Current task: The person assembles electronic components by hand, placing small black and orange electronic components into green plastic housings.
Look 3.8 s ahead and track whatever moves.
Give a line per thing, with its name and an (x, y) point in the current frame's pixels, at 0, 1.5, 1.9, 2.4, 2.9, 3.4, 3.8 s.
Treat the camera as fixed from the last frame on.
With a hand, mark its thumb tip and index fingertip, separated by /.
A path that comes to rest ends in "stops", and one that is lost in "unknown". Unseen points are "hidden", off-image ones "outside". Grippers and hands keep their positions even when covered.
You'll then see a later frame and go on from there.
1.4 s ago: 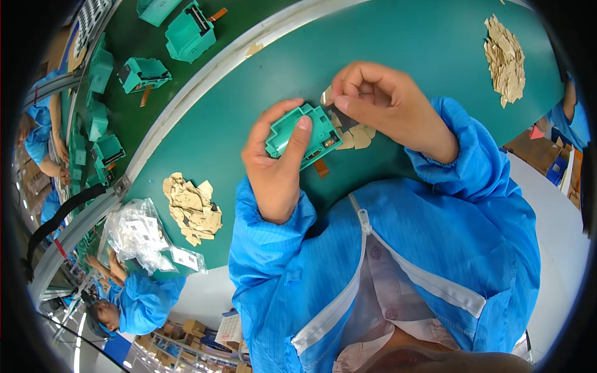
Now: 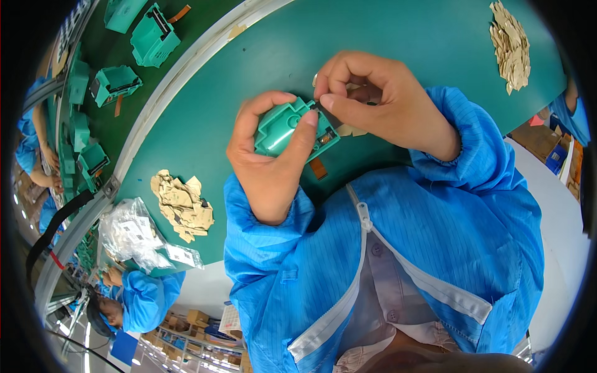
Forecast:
green plastic housing: (295, 132) (341, 136) (350, 133) (360, 131) (367, 124) (380, 119) (384, 113)
black adhesive film component: (328, 114) hidden (349, 144) (355, 143) (362, 132) (366, 130) (351, 126)
left hand: (311, 117)/(292, 101) (313, 149)/(290, 116) (319, 151)/(295, 115) (327, 146)/(304, 113) (332, 142)/(307, 105) (341, 138)/(314, 101) (329, 135)/(303, 94)

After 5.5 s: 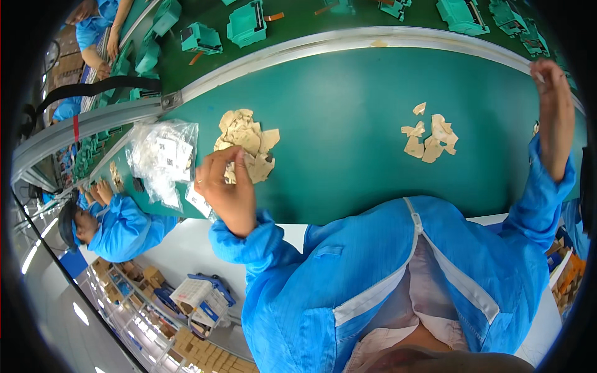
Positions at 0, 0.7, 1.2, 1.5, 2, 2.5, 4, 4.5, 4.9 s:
black and orange film component: hidden hidden (390, 120) (426, 114) (414, 113) (416, 123) (418, 127) stops
left hand: (247, 153)/(242, 149) (227, 139)/(222, 136) (387, 114)/(388, 96) (425, 126)/(421, 101) (411, 123)/(411, 113) (411, 127)/(411, 117) (411, 126)/(411, 123) (409, 126)/(413, 125) (418, 130)/(419, 121)
right hand: (555, 74)/(540, 59) (453, 98)/(444, 104) (426, 121)/(426, 97) (432, 123)/(435, 93) (428, 124)/(434, 114) (426, 126)/(432, 120) (424, 131)/(428, 128) (435, 129)/(436, 127) (434, 130)/(439, 129)

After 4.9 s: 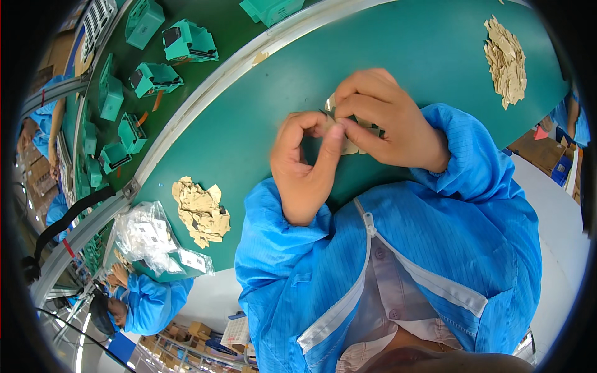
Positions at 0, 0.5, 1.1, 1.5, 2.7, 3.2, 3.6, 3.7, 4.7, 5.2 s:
black and orange film component: (332, 125) (318, 123) (313, 123) (330, 134) (352, 165) (348, 163) (347, 164) (347, 165) (337, 152) (326, 148)
tan backing paper piece: (340, 121) (347, 90) (340, 129) hidden hidden hidden hidden hidden hidden hidden
small tan backing paper strip: hidden (302, 131) (298, 120) (325, 126) (364, 178) (360, 178) (358, 180) (357, 181) (351, 159) (338, 157)
left hand: (333, 129)/(329, 120) (313, 131)/(313, 122) (302, 126)/(293, 100) (322, 152)/(297, 110) (343, 166)/(341, 167) (339, 165)/(337, 166) (336, 165)/(338, 166) (338, 165)/(340, 163) (326, 159)/(323, 158) (327, 157)/(318, 155)
right hand: (345, 122)/(348, 119) (370, 90)/(370, 86) (337, 125)/(333, 111) (342, 133)/(340, 122) (359, 164)/(353, 150) (359, 179)/(352, 168) (361, 173)/(353, 170) (362, 169)/(354, 170) (363, 165)/(363, 157) (351, 158)/(339, 145)

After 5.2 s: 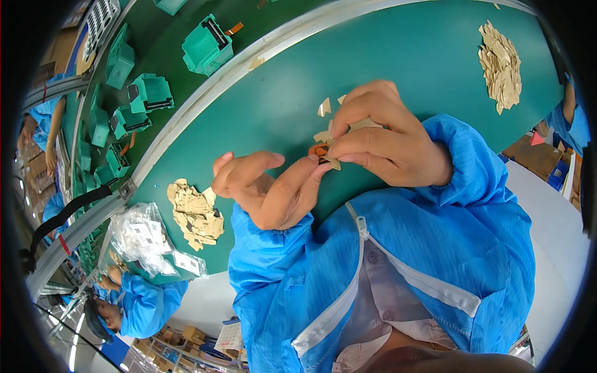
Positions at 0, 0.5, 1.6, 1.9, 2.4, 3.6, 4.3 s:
black and orange film component: (321, 152) (327, 160) (330, 155) (305, 131) (311, 111) hidden hidden
small tan backing paper strip: (333, 163) (339, 170) (346, 152) (339, 162) (315, 157) (315, 157) hidden
left hand: (322, 161)/(312, 159) (334, 169)/(322, 166) (331, 165)/(319, 161) (305, 142)/(289, 131) (291, 141)/(293, 114) (303, 129)/(294, 100) (354, 134)/(344, 97)
right hand: (344, 161)/(332, 148) (349, 176)/(335, 167) (356, 157)/(350, 152) (352, 155)/(347, 142) (351, 121)/(344, 111) unknown

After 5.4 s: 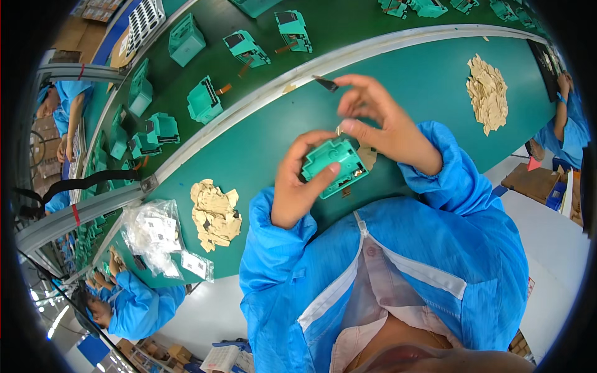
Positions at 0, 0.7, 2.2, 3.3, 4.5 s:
black and orange film component: (326, 84) (350, 145) (348, 144) (347, 168) (349, 171)
left hand: (335, 169)/(329, 134) (329, 161)/(327, 140) (333, 155)/(329, 143) (328, 179)/(325, 158) (331, 179)/(328, 161)
right hand: (346, 129)/(335, 95) (347, 142)/(354, 138) (343, 143)/(350, 138) (346, 159)/(350, 161) (348, 166)/(354, 164)

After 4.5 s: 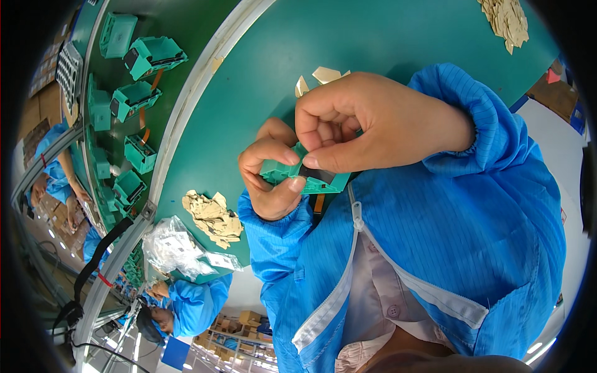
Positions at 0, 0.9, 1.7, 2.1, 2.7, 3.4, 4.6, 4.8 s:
black and orange film component: (317, 172) (317, 166) (320, 163) (304, 157) (307, 143) hidden hidden hidden
green plastic housing: (306, 172) (305, 168) (308, 165) (297, 160) (299, 155) hidden hidden hidden
left hand: (300, 181)/(291, 158) (299, 180)/(288, 154) (302, 178)/(291, 151) (291, 175)/(278, 148) (292, 164)/(280, 135) (304, 136)/(285, 77) (248, 213)/(234, 215) (232, 220)/(226, 219)
right hand: (315, 166)/(323, 156) (318, 158)/(322, 152) (324, 156)/(327, 150) (310, 152)/(307, 128) (317, 145)/(325, 151) unknown

